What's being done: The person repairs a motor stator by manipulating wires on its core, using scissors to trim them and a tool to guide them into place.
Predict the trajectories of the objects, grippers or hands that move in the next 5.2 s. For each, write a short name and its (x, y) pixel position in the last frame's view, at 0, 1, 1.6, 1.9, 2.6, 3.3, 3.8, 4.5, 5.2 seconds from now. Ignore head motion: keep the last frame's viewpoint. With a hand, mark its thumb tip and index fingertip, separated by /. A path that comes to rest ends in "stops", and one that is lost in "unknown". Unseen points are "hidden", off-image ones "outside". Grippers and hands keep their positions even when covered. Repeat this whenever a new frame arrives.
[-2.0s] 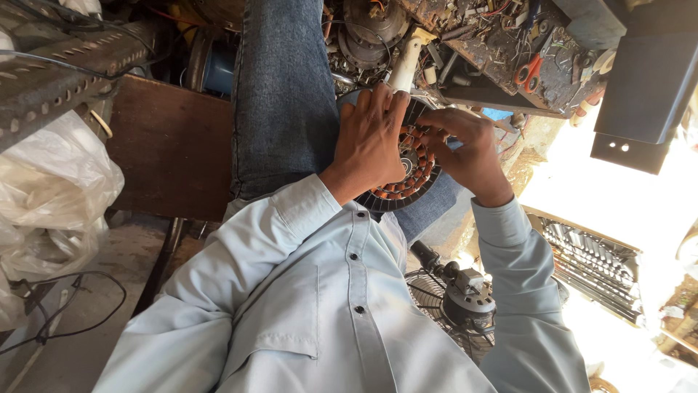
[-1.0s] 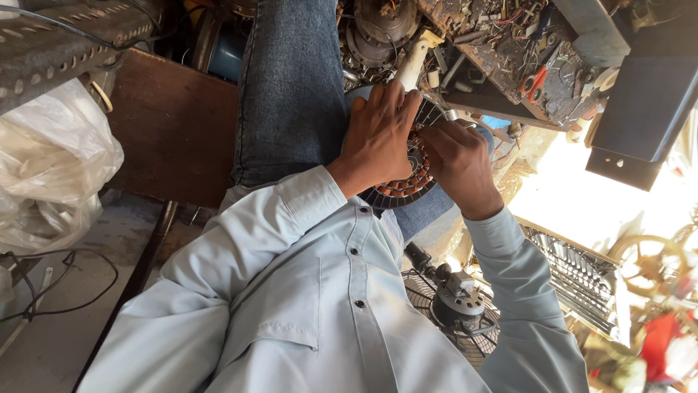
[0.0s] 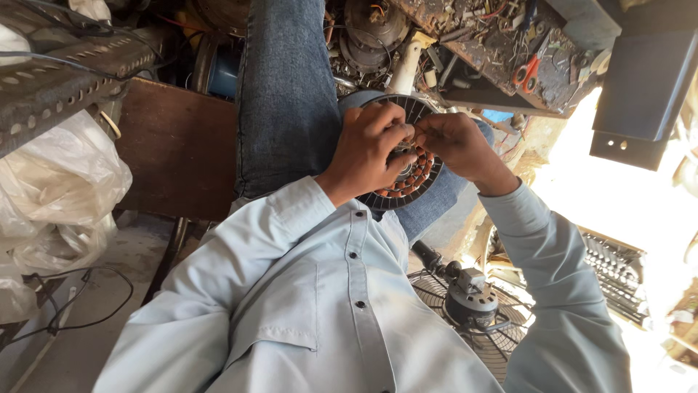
grey ribbed plastic spool: (393, 151) (398, 147) (398, 149) (401, 142) (401, 145) (402, 147) (409, 146) (407, 144) (387, 127)
left hand: (411, 161)/(406, 141) (397, 154)/(404, 148) (374, 172)/(376, 173) (381, 203)/(394, 126) (364, 180)/(415, 126) (398, 196)/(410, 170) (416, 187)/(415, 179) (371, 196)/(441, 138) (380, 193)/(401, 128)
right hand: (418, 141)/(414, 142) (426, 135)/(423, 131) (427, 135)/(426, 130) (437, 139)/(434, 119) (426, 181)/(431, 166) (434, 190)/(441, 185) (423, 192)/(431, 176) (403, 192)/(413, 178) (413, 176)/(420, 167)

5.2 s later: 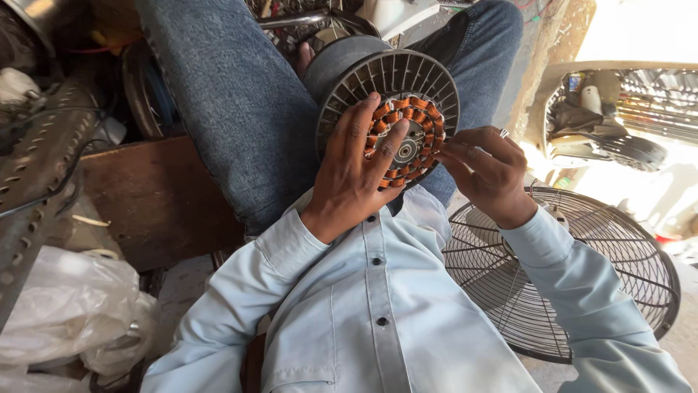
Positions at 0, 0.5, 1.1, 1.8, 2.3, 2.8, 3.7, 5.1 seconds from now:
copper-wound motor stator: (405, 143) (399, 140) (403, 143) (401, 140) (402, 140) (400, 139) (397, 136) (399, 128)
left hand: (402, 183)/(405, 120) (399, 175)/(401, 119) (401, 181)/(404, 122) (400, 183)/(405, 119) (401, 173)/(403, 120) (402, 173)/(400, 120) (437, 132)/(421, 140) (438, 133)/(417, 143)
right hand: (435, 153)/(442, 143) (437, 147)/(437, 141) (447, 147)/(438, 163) (450, 153)/(432, 151) (441, 157)/(441, 149) (442, 158)/(440, 145) (438, 168)/(436, 165) (436, 151)/(442, 145)

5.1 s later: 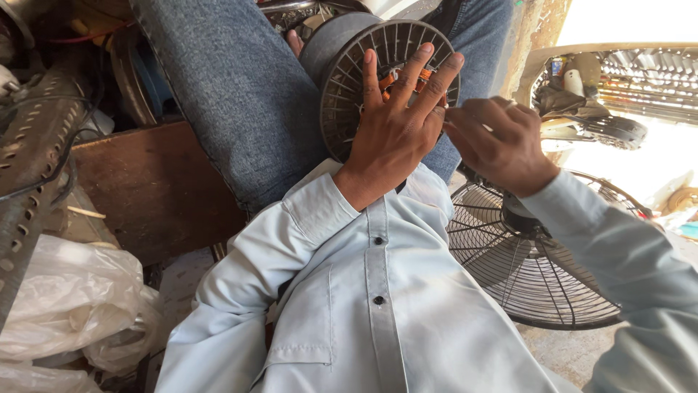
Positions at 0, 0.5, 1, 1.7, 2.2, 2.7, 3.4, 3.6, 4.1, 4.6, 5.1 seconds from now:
grey ribbed plastic spool: (385, 87) (386, 89) (387, 93) (387, 99) (388, 102) (388, 99) (392, 101) stops
left hand: (446, 106)/(424, 117) (441, 113)/(427, 114) (439, 120)/(430, 117) (438, 123)/(432, 116) (442, 122)/(434, 116) (442, 123)/(434, 119) (443, 124)/(436, 120) (438, 123)/(431, 122) stops
right hand: (444, 124)/(451, 116) (459, 133)/(461, 109) (456, 133)/(462, 115) (445, 139)/(451, 124) (452, 136)/(453, 128) (448, 136)/(451, 132) (450, 139)/(451, 131) (455, 133)/(456, 122) (458, 134)/(454, 132) (447, 137)/(441, 123) (445, 130)/(442, 127)

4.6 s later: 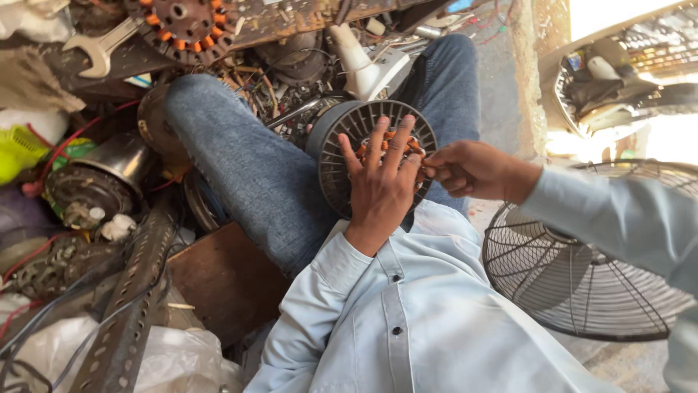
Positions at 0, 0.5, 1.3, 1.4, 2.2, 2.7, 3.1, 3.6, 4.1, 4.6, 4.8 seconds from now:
grey ribbed plastic spool: (374, 158) (376, 159) (375, 156) (374, 157) (376, 156) (378, 158) (390, 159) stops
orange-handled scissors: hidden hidden hidden hidden hidden hidden outside (471, 168) (437, 217) stops
left hand: (418, 162)/(415, 162) (418, 163)/(415, 163) (419, 164)/(415, 163) (418, 163)/(414, 164) (416, 162)/(413, 163) (421, 165)/(418, 163) (421, 168)/(418, 164) (410, 177)/(404, 176) stops
right hand: (434, 168)/(427, 157) (429, 163)/(427, 161) (433, 168)/(438, 159) (433, 167)/(435, 159) (440, 172)/(437, 152) (454, 79)/(449, 83) outside (473, 182)/(455, 157) (454, 240)/(434, 228) (448, 232)/(431, 223) (450, 234)/(431, 225)

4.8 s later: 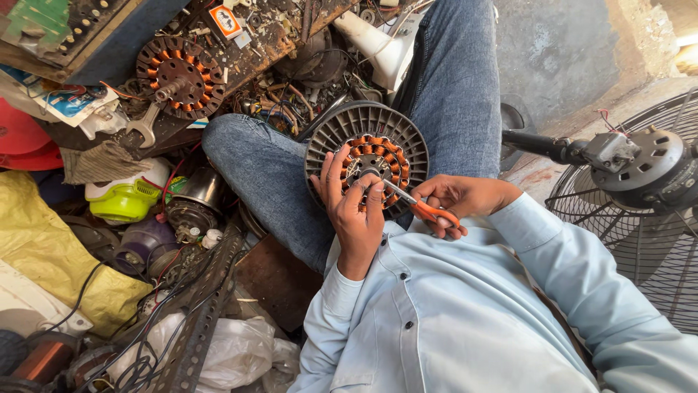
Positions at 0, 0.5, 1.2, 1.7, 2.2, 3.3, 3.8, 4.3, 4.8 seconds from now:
grey ribbed plastic spool: (365, 160) (366, 162) (368, 162) (354, 157) (362, 160) (358, 153) (356, 153) (358, 144) (355, 150)
orange-handled scissors: (422, 207) (419, 207) (455, 185) (439, 108) (449, 115) (413, 14) hidden hidden hidden
left hand: (381, 182)/(380, 184) (382, 184)/(381, 186) (200, 21)/(184, 16) (358, 182)/(343, 154) (402, 195)/(394, 166) (383, 190)/(382, 186) (384, 185)/(376, 176) (375, 171)/(376, 166) (369, 176)/(370, 173)
right hand: (438, 229)/(423, 220) (436, 230)/(421, 220) (465, 214)/(451, 201) (448, 136)/(450, 118) (456, 138)/(460, 113) (428, 30)/(427, 1) unknown

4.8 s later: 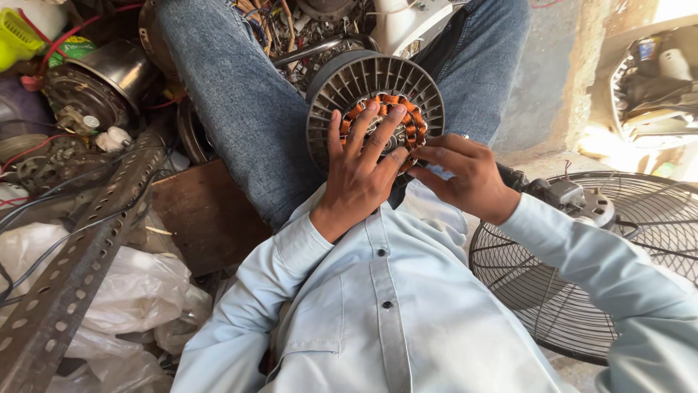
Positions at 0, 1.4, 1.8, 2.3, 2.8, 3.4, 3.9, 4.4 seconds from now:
copper-wound motor stator: (382, 136) (397, 129) (408, 128) (403, 129) (405, 131) (395, 135) stops
left hand: (401, 156)/(401, 153) (387, 166)/(399, 147) (386, 167)/(395, 152) (385, 165)/(389, 161) (384, 168)/(396, 154) stops
right hand: (411, 176)/(414, 151) (405, 162)/(394, 158) (423, 159)/(421, 169) (416, 157)/(405, 149) (418, 176)/(417, 163) (409, 166)/(400, 151) (414, 172)/(419, 167) (410, 173)/(409, 160)

